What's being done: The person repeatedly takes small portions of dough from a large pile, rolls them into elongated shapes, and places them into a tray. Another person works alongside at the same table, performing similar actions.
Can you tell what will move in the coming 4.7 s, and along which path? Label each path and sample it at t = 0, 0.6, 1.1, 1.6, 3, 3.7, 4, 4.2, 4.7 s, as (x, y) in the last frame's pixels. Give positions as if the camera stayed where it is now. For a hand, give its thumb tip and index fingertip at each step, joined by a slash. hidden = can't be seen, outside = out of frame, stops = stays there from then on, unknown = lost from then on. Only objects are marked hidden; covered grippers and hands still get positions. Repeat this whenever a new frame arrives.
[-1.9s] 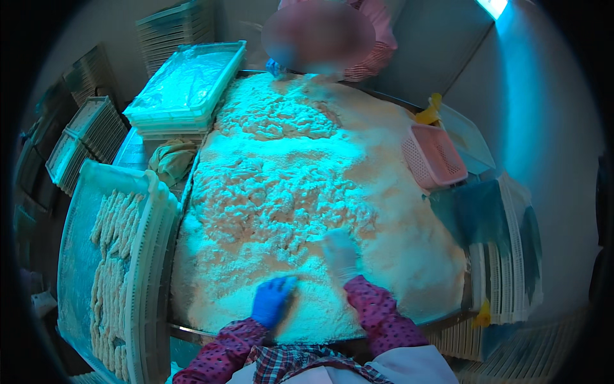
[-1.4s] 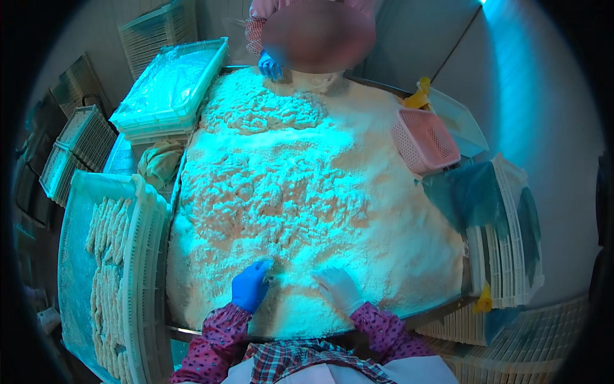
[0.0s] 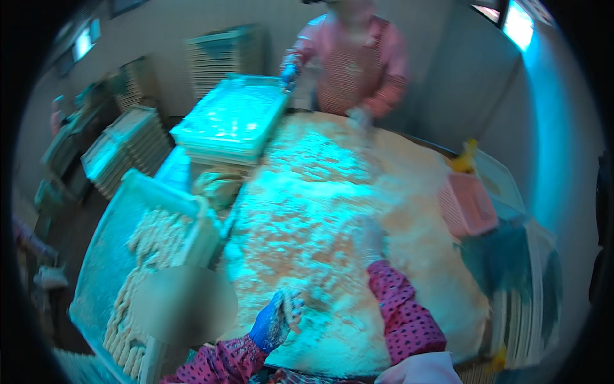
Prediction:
flour-coated dough strip: hidden (371, 229) (328, 329) (331, 318) (115, 287) hidden hidden hidden hidden
flour-coated dough strip: hidden hidden hidden hidden (382, 236) (331, 326) (311, 308) (320, 322) (317, 324)
left hand: (271, 290)/(291, 291) (125, 204)/(133, 201) (317, 343)/(322, 320) (333, 324)/(334, 313) (102, 264)/(112, 261) (323, 337)/(329, 318) (313, 317)/(314, 309) (306, 313)/(326, 310) (310, 315)/(320, 302)
right hand: (349, 230)/(353, 223) (354, 240)/(358, 235) (350, 333)/(350, 318) (360, 322)/(364, 307) (374, 238)/(378, 234) (352, 330)/(354, 319) (367, 323)/(373, 306) (345, 313)/(351, 295) (313, 319)/(314, 297)

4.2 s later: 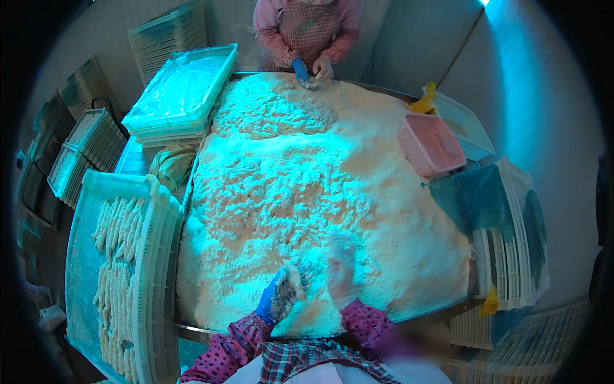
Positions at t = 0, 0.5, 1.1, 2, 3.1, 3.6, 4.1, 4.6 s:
flour-coated dough strip: (295, 279) (292, 282) (104, 291) hidden hidden hidden hidden hidden
flour-coated dough strip: hidden hidden (340, 181) (310, 281) (305, 273) (279, 277) (107, 261) (103, 293)
left hand: (278, 273)/(299, 266) (282, 274)/(291, 259) (93, 293)/(100, 280) (265, 305)/(261, 281) (307, 270)/(313, 270) (268, 269)/(278, 265) (90, 260)/(100, 247) (89, 267)/(97, 263)
right hand: (318, 266)/(320, 246) (284, 277)/(280, 253) (339, 182)/(344, 178) (332, 288)/(336, 258) (336, 271)/(339, 253) (304, 248)/(309, 227) (345, 216)/(347, 215) (342, 215)/(344, 213)

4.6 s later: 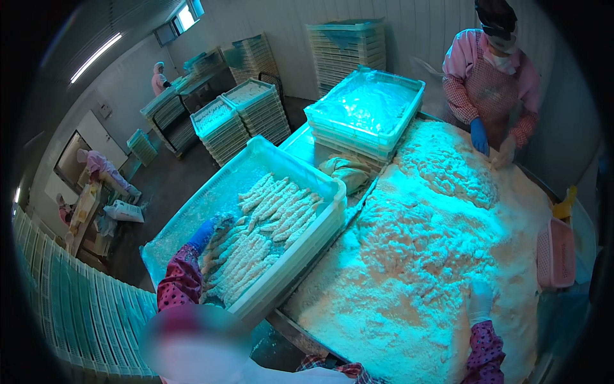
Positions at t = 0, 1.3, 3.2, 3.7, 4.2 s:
flour-coated dough strip: hidden (401, 312) (415, 334) (414, 325) (405, 339)
left hand: (220, 213)/(228, 214) (404, 320)/(407, 314) (411, 333)/(422, 322) (420, 327)/(416, 324) (402, 331)/(408, 318)
right hand: (471, 291)/(473, 291) (438, 352)/(444, 341) (421, 333)/(430, 311) (443, 344)/(455, 319) (409, 338)/(421, 315)

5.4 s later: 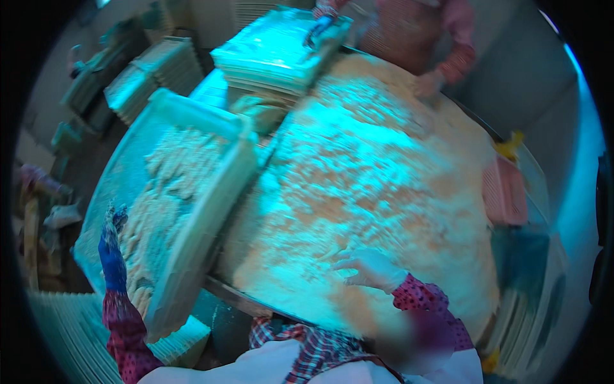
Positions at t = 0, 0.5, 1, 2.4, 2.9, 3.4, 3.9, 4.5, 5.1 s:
flour-coated dough strip: (328, 261) (357, 286) (350, 285) (135, 210) hidden hidden hidden hidden hidden
flour-coated dough strip: hidden hidden hidden (361, 185) (348, 270) (328, 270) (349, 291) (336, 278) (123, 187)
left hand: (120, 227)/(125, 217) (334, 289)/(350, 276) (355, 271)/(360, 266) (130, 202)/(130, 188) (329, 281)/(339, 264) (325, 279)/(335, 263) (348, 268)/(361, 267) (326, 266)/(338, 266) (115, 179)/(124, 168)
right hand: (350, 272)/(344, 256) (393, 290)/(395, 283) (378, 281)/(386, 263) (346, 202)/(354, 197) (352, 285)/(362, 267) (391, 282)/(395, 273) (367, 278)/(373, 258) (369, 255)/(378, 236) (398, 212)/(405, 207)

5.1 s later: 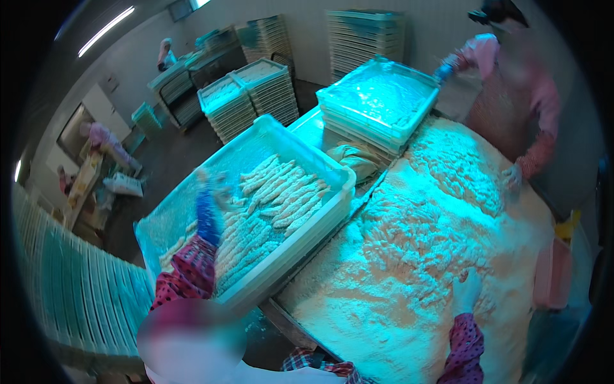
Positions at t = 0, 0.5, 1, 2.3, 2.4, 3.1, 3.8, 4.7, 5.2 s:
flour-coated dough strip: (222, 194) (200, 218) hidden hidden hidden hidden hidden hidden hidden
flour-coated dough strip: (462, 276) (484, 288) (402, 334) (405, 328) (403, 324) (404, 327) (408, 336) (271, 168) (315, 183)
flour-coated dough strip: hidden hidden hidden hidden hidden hidden hidden (455, 271) (422, 333)
left hand: (217, 185)/(226, 177) (198, 194)/(196, 184) (381, 322)/(390, 306) (405, 329)/(411, 321) (403, 323)/(408, 318) (403, 312)/(417, 309) (395, 336)/(403, 319) (264, 151)/(275, 154) (316, 189)/(321, 174)
right hand: (461, 280)/(468, 276) (470, 288)/(475, 287) (418, 355)/(430, 344) (436, 350)/(442, 342) (436, 353)/(441, 346) (432, 345)/(436, 339) (416, 325)/(434, 314) (450, 270)/(455, 269) (437, 333)/(439, 331)

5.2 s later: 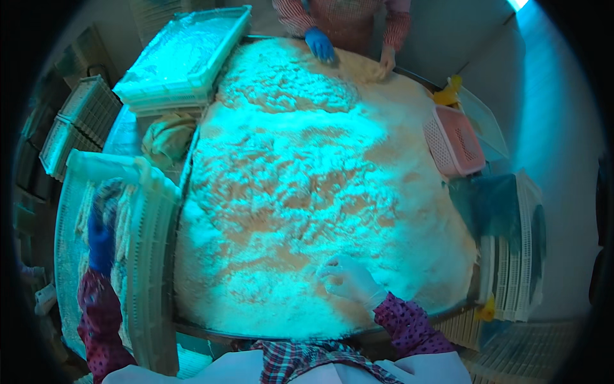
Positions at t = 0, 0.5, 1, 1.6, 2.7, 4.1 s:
flour-coated dough strip: (323, 274) (317, 299) (298, 290) (274, 279) (286, 276) (265, 285)
left hand: (118, 208)/(118, 186) (307, 307)/(318, 294) (316, 326)/(321, 321) (286, 292)/(292, 277) (280, 273)/(288, 261) (254, 271)/(272, 268)
right hand: (339, 265)/(340, 262) (374, 266)/(375, 259) (327, 246)/(329, 240) (357, 282)/(356, 270) (345, 272)/(341, 261) (328, 208)/(333, 196)

